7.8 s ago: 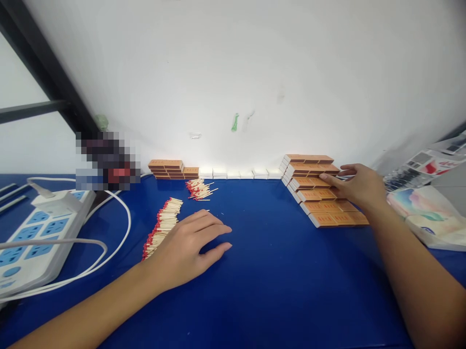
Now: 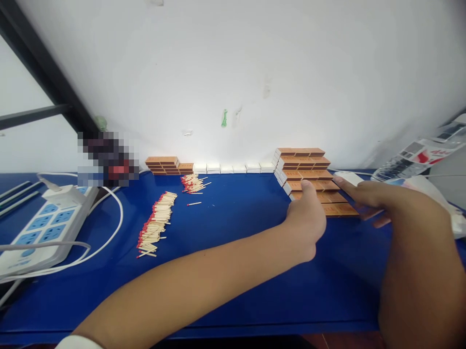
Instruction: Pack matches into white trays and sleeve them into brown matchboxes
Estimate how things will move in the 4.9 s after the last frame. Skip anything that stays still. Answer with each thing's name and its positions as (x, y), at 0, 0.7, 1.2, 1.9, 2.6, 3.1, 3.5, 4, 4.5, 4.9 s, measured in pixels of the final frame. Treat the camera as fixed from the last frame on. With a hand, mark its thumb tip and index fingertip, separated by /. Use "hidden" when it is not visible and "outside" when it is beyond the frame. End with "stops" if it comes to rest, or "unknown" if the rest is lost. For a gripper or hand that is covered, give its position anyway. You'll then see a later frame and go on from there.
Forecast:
white matchbox tray: (213, 168) (213, 168) (213, 168) (210, 170) (201, 188) (199, 219) (199, 219) (199, 219) (194, 226) (190, 220)
brown matchbox sleeve: (186, 166) (186, 166) (186, 166) (186, 166) (186, 166) (186, 166) (184, 167) (226, 188) (221, 185) (221, 185)
left hand: (303, 178)/(308, 200) (301, 178)/(306, 199) (314, 241)/(305, 234) (223, 244)/(210, 247) (178, 199)/(172, 200) (194, 232)/(189, 209) (188, 213)/(183, 206) (198, 229)/(197, 207) (192, 237)/(189, 226) (187, 230)/(182, 221)
right hand: (330, 167)/(343, 176) (329, 178)/(348, 195) (329, 167)/(342, 180) (207, 174)/(208, 174) (209, 191)/(206, 194) (190, 170)/(195, 171) (189, 163)/(194, 167) (235, 185)/(243, 187) (197, 200)/(202, 202) (199, 198)/(201, 200)

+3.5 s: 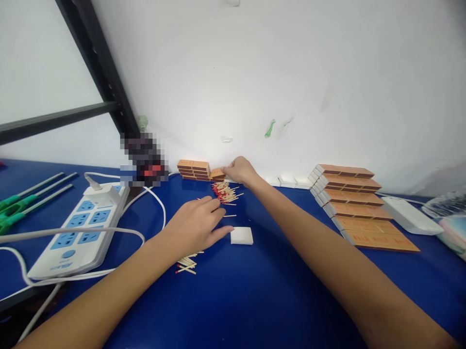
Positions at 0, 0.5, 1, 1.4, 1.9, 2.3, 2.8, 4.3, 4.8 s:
white matchbox tray: (242, 236) (242, 236) (237, 243) (231, 235) (231, 236) (231, 236) (228, 222) (233, 236) (243, 247)
brown matchbox sleeve: (218, 174) (269, 203) stops
small pile of red-tipped matches: (225, 193) (225, 193) (225, 193) (225, 193) (225, 193) (225, 193) (225, 193) (230, 209) (237, 210)
red-tipped match: (230, 215) (229, 212) (227, 209) (226, 211) (227, 209) (229, 205) (233, 209) (232, 237) (242, 248)
left hand: (231, 228)/(221, 218) (242, 247)/(236, 220) (235, 255)/(228, 240) (228, 246)/(220, 234) (223, 240)/(221, 223) (227, 243)/(230, 223) (225, 234)/(219, 222) (227, 248)/(221, 235) (236, 261)/(230, 246)
right hand: (222, 169)/(227, 173) (276, 199)/(283, 202) (233, 211)/(238, 214) (234, 209)/(238, 212) (235, 208)/(236, 211) (235, 208)/(233, 205) (240, 208)/(242, 212) (227, 199)/(225, 202) (254, 225)/(253, 223)

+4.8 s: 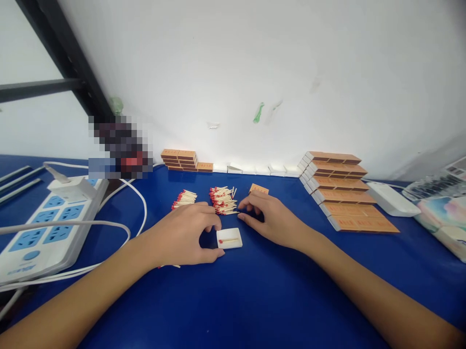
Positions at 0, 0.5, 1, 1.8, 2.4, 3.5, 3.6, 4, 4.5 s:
white matchbox tray: (229, 238) (229, 239) (230, 233) (231, 238) (230, 248) (227, 232) (228, 233) (226, 236) (227, 236)
red-tipped match: (232, 212) (239, 216) (238, 222) (231, 238) hidden hidden hidden hidden hidden
red-tipped match: hidden hidden hidden hidden (231, 222) (237, 217) (239, 216) (228, 231) (226, 234)
left hand: (222, 253)/(216, 238) (221, 249)/(218, 233) (228, 246)/(218, 231) (227, 248)/(220, 235) (223, 260)/(215, 246) (219, 236)/(215, 226) (219, 238)/(214, 228) (218, 243)/(212, 234) (218, 244)/(212, 234)
right hand: (242, 215)/(241, 214) (248, 213)/(248, 217) (250, 219)/(251, 223) (239, 229)/(237, 232) (239, 221)/(241, 222) (247, 216)/(248, 219) (250, 214)/(250, 216) (239, 228)/(239, 231) (236, 232)/(237, 235)

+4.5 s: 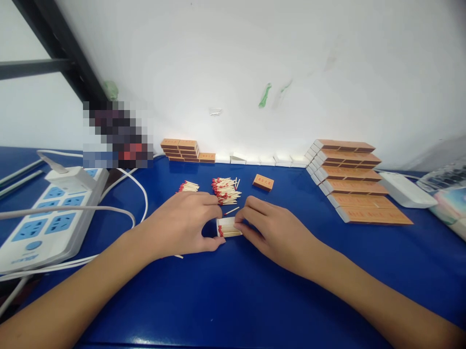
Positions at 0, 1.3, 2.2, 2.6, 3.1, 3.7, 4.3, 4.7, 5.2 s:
red-tipped match: (232, 210) (233, 211) (242, 206) (242, 206) (241, 207) (241, 200) (229, 220) hidden hidden
right hand: (240, 222)/(240, 225) (241, 210)/(241, 212) (248, 205)/(251, 207) (249, 205)/(251, 207) (248, 206)/(250, 208) (251, 200)/(252, 202) (234, 215)/(236, 218) (239, 205)/(236, 203) (246, 203)/(248, 206)

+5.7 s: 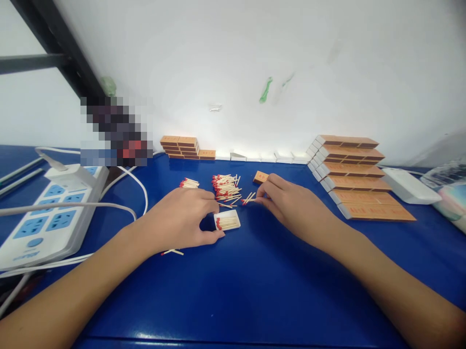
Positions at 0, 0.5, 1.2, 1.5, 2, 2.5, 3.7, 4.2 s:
white matchbox tray: (227, 221) (228, 220) (229, 223) (229, 223) (230, 225) (233, 227) (234, 239) (232, 237)
red-tipped match: (250, 201) (236, 209) (230, 222) (229, 223) (231, 225) (233, 227) hidden hidden
left hand: (221, 230)/(213, 221) (221, 228)/(215, 218) (224, 231)/(217, 220) (224, 230)/(216, 220) (225, 231)/(217, 223) (228, 232)/(217, 226) (224, 251)/(216, 239) (225, 250)/(216, 237)
right hand: (260, 197)/(262, 200) (247, 207)/(249, 209) (239, 219)/(232, 218) (238, 222)/(238, 223) (239, 224)/(238, 224) (238, 223)/(239, 224) (231, 207)/(232, 208) (236, 209)/(239, 208)

